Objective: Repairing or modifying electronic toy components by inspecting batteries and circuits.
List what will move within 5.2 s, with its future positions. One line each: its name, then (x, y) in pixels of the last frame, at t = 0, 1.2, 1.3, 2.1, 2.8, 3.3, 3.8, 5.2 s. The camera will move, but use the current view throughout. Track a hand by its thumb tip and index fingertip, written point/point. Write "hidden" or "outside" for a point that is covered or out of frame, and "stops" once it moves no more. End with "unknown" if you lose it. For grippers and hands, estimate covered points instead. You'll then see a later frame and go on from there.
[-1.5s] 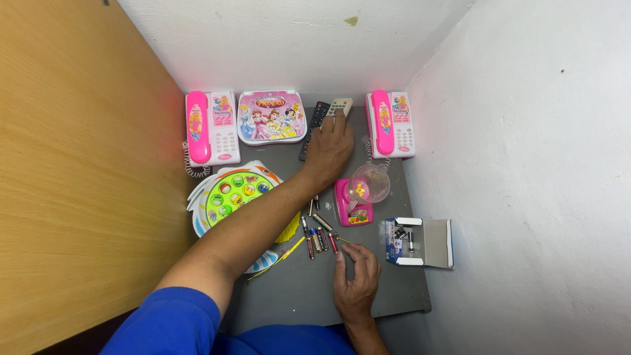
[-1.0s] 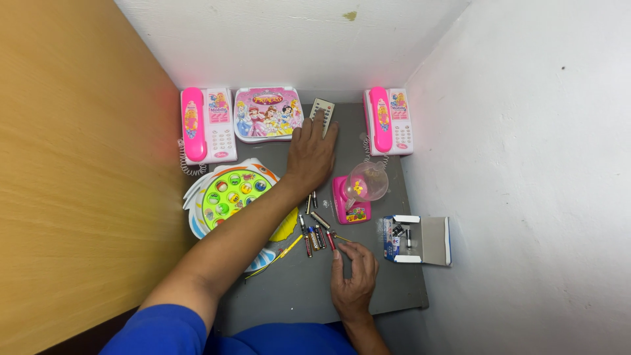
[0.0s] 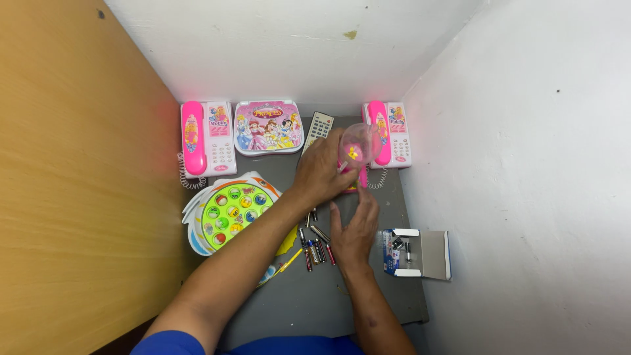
beige remote control: (317, 131) (317, 131) (317, 131) (328, 164) (323, 140) (323, 140) (323, 140) (277, 155)
black remote control: (312, 163) (312, 163) (312, 163) (312, 163) (312, 163) (312, 163) (312, 163) (244, 148)
pink toy blender: (356, 158) (356, 109) stops
left hand: (357, 169)/(347, 133) (359, 121)/(346, 91) (360, 121)/(348, 89) (354, 144)/(341, 109) (325, 275)/(308, 275) (289, 308)/(264, 314) (295, 313)/(271, 314) (293, 302)/(268, 308)
right hand: (333, 206)/(362, 186) (329, 183)/(343, 170) (329, 183)/(343, 171) (330, 183)/(341, 171) (334, 182)/(342, 173) (332, 183)/(338, 175) (329, 183)/(345, 174) (286, 185)/(287, 143)

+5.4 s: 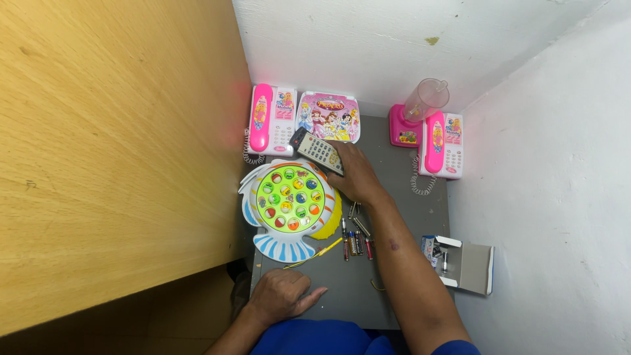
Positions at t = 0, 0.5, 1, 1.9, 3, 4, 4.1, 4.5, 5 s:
beige remote control: (321, 153) (339, 150) (355, 202) (318, 222) (309, 246) (304, 251) (303, 251) (313, 251) (321, 236)
black remote control: (300, 139) (312, 152) (318, 159) stops
beige battery cover: hidden hidden (358, 214) (321, 232) (314, 253) (358, 235) (382, 225) (379, 230) (381, 231)
black and red battery: hidden hidden hidden hidden hidden (315, 266) (311, 266) (319, 268) (327, 252)
black and red battery: hidden hidden hidden hidden hidden (309, 267) (304, 267) (311, 269) (320, 253)
left hand: (322, 293)/(297, 294) (322, 292)/(297, 294) (319, 292)/(297, 299) (306, 210)/(327, 211) (301, 238)/(315, 235) (300, 245)/(313, 241) (289, 244)/(313, 244) (287, 244)/(327, 243) (297, 226)/(336, 230)
right hand: (331, 179)/(328, 142) (337, 169)/(352, 147) (384, 204)/(342, 204) (333, 266)/(334, 254) (321, 287)/(321, 275) (373, 250)/(372, 239) (395, 240)/(395, 235) (384, 239)/(395, 231) (347, 256)/(345, 257)

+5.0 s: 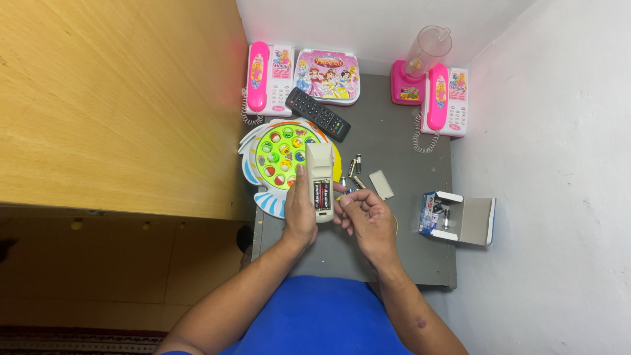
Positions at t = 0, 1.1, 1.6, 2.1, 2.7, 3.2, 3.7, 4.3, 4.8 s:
beige remote control: (320, 181) (335, 185) (315, 199) (324, 190) (310, 184) (315, 183) (318, 189) (309, 196) (314, 204)
black and red battery: (325, 195) (335, 210) hidden hidden (349, 189) (346, 193) (342, 198) stops
black and red battery: (318, 195) (331, 210) hidden hidden (307, 195) (314, 195) (315, 201) (336, 198) (353, 196)
left hand: (296, 168)/(335, 175) (320, 190)/(337, 177) (324, 206)/(314, 189) (332, 195)/(326, 181) (285, 168)/(322, 169) (300, 167)/(324, 178) (308, 176)/(326, 181) (323, 201)/(309, 188) (309, 193)/(320, 195)
right hand: (345, 199)/(344, 201) (346, 201)/(346, 207) (341, 213)/(337, 211) (332, 211)/(334, 209) (341, 192)/(349, 183) (325, 207)/(326, 200) (320, 220)/(321, 211) (332, 221)/(324, 211) (351, 199)/(356, 183)

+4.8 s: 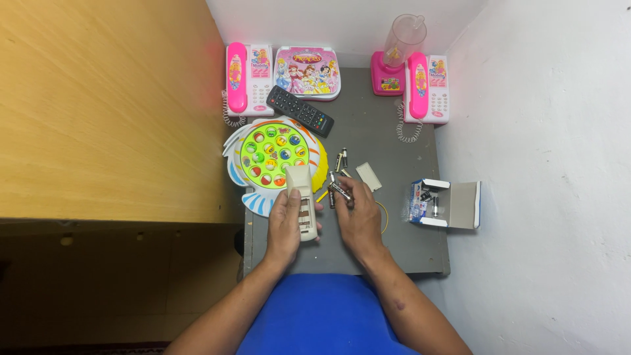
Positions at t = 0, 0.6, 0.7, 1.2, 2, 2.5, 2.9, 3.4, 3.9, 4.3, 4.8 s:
beige remote control: (302, 202) (289, 156) (291, 155) (276, 157) stops
yellow tester wire with bulb: (386, 216) (372, 227) (370, 228) (358, 237) (346, 245) (342, 248) (348, 253) (343, 256) (342, 256) (344, 258) (347, 254)
yellow toy fishing rod: (321, 197) (321, 197) (321, 197) (321, 197) (321, 197) (309, 215) (306, 215) (308, 213) (311, 212) stops
blue and orange battery: (343, 195) (343, 195) (343, 195) (343, 195) (343, 195) (343, 195) (343, 195) (335, 205) (327, 216) (320, 225) (316, 208)
black and red battery: (340, 191) (322, 203) stops
left hand: (294, 191)/(307, 193) (295, 170)/(282, 143) (296, 169)/(283, 142) (292, 203)/(279, 185) (325, 244)/(324, 240) (294, 236)/(294, 231) (291, 234)/(287, 229) (340, 222)/(341, 191) (347, 205)/(346, 188) (320, 228)/(325, 233) (322, 217)/(323, 201)
right hand: (337, 194)/(341, 178) (364, 192)/(362, 184) (368, 197)/(369, 188) (375, 207)/(375, 196) (362, 218)/(359, 215) (365, 223)/(365, 218) (373, 232)/(375, 226) (369, 236)/(373, 233) (367, 236)/(371, 232) (363, 237)/(367, 232) (369, 234)/(370, 228)

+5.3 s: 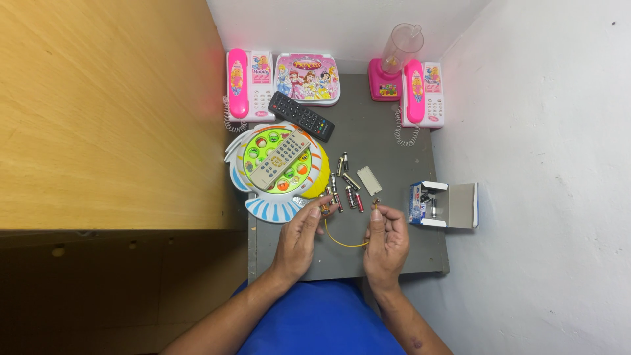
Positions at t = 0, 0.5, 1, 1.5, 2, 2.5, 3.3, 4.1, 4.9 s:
yellow tester wire with bulb: (350, 246) (351, 244) (359, 237) (355, 243) (355, 243) (355, 243) (354, 243) (365, 260) (364, 261)
blue and orange battery: (324, 209) (326, 216) (345, 228) (346, 220) (346, 219) (345, 218) (344, 218) (337, 216) (349, 194)
left hand: (316, 209)/(330, 198) (331, 224)/(332, 208) (347, 247)/(353, 232) (343, 242)/(353, 228) (338, 239)/(354, 226) (341, 239)/(355, 225) (339, 238)/(354, 224) (345, 239)/(347, 225) (355, 212)/(358, 204)
right hand: (375, 215)/(374, 209) (380, 212)/(379, 208) (367, 205)/(366, 196) (354, 206)/(351, 200) (351, 207)/(346, 198) (351, 207)/(345, 198) (351, 206)/(345, 197) (384, 225)/(386, 215) (380, 223)/(382, 214)

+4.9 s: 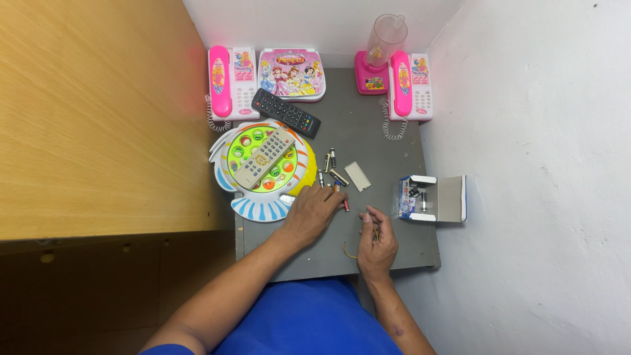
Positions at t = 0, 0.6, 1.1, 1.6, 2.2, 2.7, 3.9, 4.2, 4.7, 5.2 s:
yellow tester wire with bulb: (351, 256) (351, 247) (350, 244) (350, 245) (351, 246) (349, 247) (343, 235) (350, 223) stops
dark red and black battery: (327, 188) (327, 188) (327, 188) (337, 189) (324, 173) (315, 187) (325, 204) (334, 210) stops
left hand: (341, 207)/(343, 198) (300, 228)/(300, 217) (308, 228)/(309, 218) (337, 206)/(338, 181) (315, 180)/(328, 198) (321, 202)/(324, 191) (333, 219)/(334, 201) (333, 238)/(341, 226) (330, 237)/(346, 223) (329, 235)/(346, 220)
right hand: (366, 217)/(368, 208) (376, 213)/(378, 206) (373, 210)/(376, 203) (370, 211)/(376, 201) (366, 213)/(369, 202) (368, 212)/(371, 203) (358, 186)/(358, 175) (350, 199)/(349, 191) (347, 200)/(339, 194) (345, 200)/(337, 195)

